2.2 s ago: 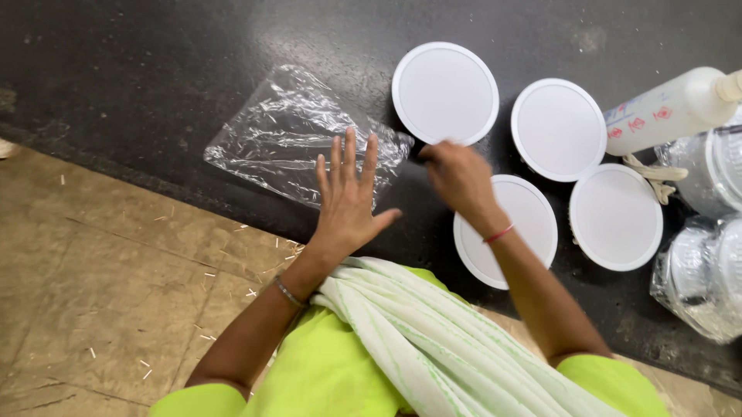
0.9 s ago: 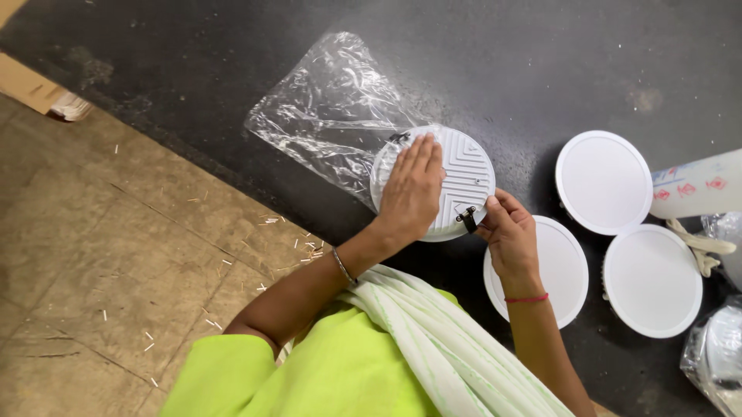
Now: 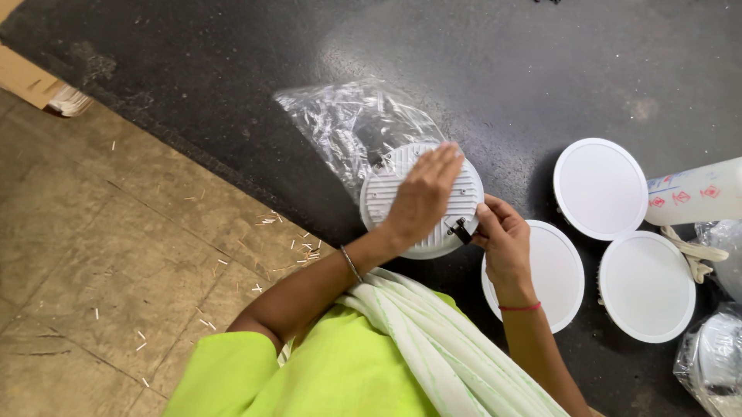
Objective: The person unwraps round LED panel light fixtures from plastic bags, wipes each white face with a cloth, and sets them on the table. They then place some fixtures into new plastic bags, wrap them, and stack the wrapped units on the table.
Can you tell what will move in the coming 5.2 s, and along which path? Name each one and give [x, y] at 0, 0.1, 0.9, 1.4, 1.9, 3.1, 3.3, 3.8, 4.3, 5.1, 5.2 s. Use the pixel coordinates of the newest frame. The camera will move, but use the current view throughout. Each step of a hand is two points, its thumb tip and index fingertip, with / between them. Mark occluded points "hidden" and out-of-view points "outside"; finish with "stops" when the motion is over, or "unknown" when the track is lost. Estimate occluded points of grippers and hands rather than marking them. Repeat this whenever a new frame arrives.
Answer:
round white LED panel light: [422, 200] [429, 184] [434, 156] [427, 130] [426, 209] [440, 247] [439, 245] [428, 242] [422, 240] [436, 248] [435, 249]
clear plastic bag: [359, 137] [379, 118] [433, 155] [430, 135] [437, 177] [455, 228] [453, 225] [446, 220] [431, 224] [449, 236] [448, 237]
left hand: [447, 178]/[457, 154] [451, 189]/[462, 165] [460, 218]/[485, 205] [418, 160]/[449, 144] [410, 164]/[409, 152] [449, 221]/[445, 196] [445, 216]/[441, 191] [436, 219]/[437, 199] [424, 215]/[426, 204] [453, 224]/[455, 194] [469, 262]/[464, 200]
right hand: [482, 204]/[474, 193] [486, 201]/[478, 190] [483, 189]/[477, 177] [468, 163]/[464, 146] [535, 174]/[533, 158] [467, 220]/[450, 202] [465, 215]/[444, 195] [511, 170]/[495, 155] [460, 216]/[444, 204] [457, 205]/[447, 214] [462, 204]/[448, 213]

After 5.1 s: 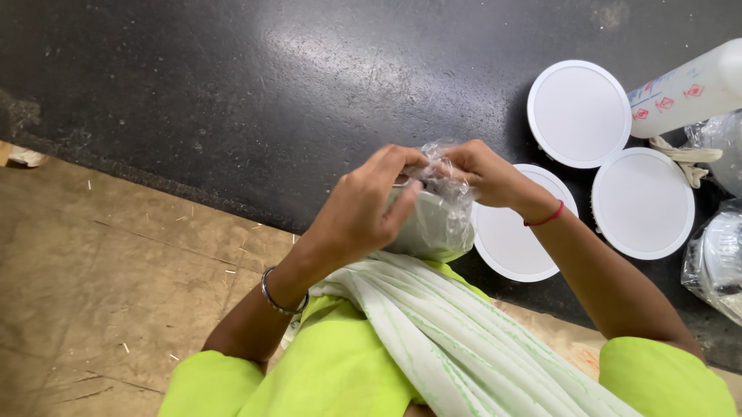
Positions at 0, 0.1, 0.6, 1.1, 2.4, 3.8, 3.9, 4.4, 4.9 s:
round white LED panel light: [415, 220] [418, 219] [417, 222] [407, 223] [610, 209] outside stops
clear plastic bag: [423, 206] [426, 205] [422, 211] [412, 216] [598, 206] outside stops
left hand: [424, 193]/[420, 161] [448, 229]/[429, 166] [430, 178]/[420, 157] [413, 181]/[422, 180] [568, 230]/[562, 188] [650, 325]/[659, 307] [660, 316]/[667, 291] [630, 295]/[626, 271] [730, 318]/[741, 268]
right hand: [432, 169]/[425, 179] [436, 167]/[426, 178] [431, 165]/[422, 176] [430, 168]/[416, 170] outside/[705, 219] outside outside outside outside

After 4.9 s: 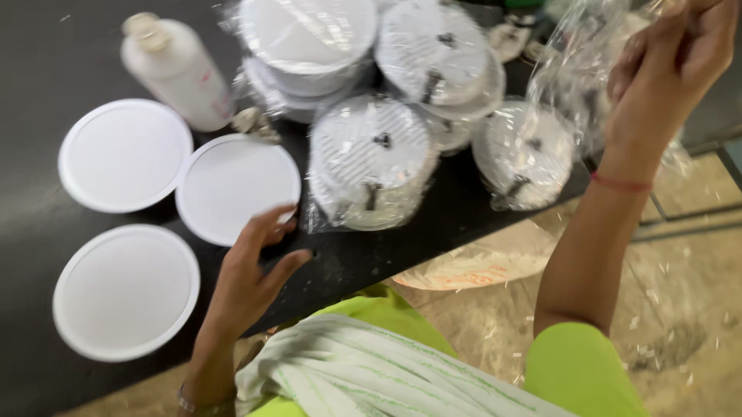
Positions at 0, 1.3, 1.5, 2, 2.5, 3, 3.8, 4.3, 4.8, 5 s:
round white LED panel light: [126, 292] [126, 292] [126, 292] [126, 292] [126, 292] [126, 290] [96, 293] [74, 301] [30, 271] [36, 263]
clear plastic bag: [589, 75] outside outside outside outside outside outside outside outside outside
left hand: [310, 257]/[289, 208] [101, 357]/[88, 330] outside outside [15, 318]/outside [19, 279]/outside [48, 291]/[17, 269] [72, 288]/[48, 261] [37, 334]/[42, 290] [4, 363]/outside
right hand: [679, 3]/[658, 30] outside outside [28, 324]/outside [54, 312]/[6, 271] [163, 338]/[121, 309] [158, 247]/[145, 248] [144, 254]/[132, 252] [88, 246]/[76, 245] [96, 244]/[84, 239]

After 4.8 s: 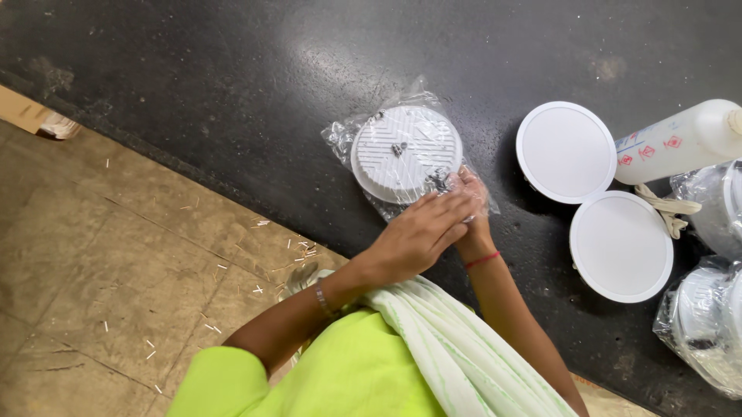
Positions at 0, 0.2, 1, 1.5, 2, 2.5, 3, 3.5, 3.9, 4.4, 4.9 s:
round white LED panel light: [407, 154] [400, 147] [443, 225] [446, 249] [449, 252] [451, 252] [450, 253] [443, 254] [450, 252] [617, 254] outside
clear plastic bag: [407, 156] [404, 156] [466, 198] [464, 238] [468, 243] [465, 246] [457, 248] [447, 248] [453, 249] [618, 258] outside
left hand: [461, 231]/[475, 201] [388, 212]/[404, 163] [427, 200]/[438, 175] [441, 204]/[447, 193] [463, 214]/[463, 199] [478, 232]/[478, 212] [495, 213]/[500, 211] [449, 205]/[453, 198] [442, 203]/[446, 195] [475, 167]/[477, 145] [507, 267]/[505, 252]
right hand: [456, 173]/[445, 163] [444, 170]/[437, 158] [516, 187]/[503, 172] [467, 219]/[457, 188] [474, 197]/[469, 178] [471, 212]/[457, 200] [476, 213]/[465, 212] [470, 207]/[469, 196] [463, 244]/[469, 222] [695, 269]/[709, 266] outside

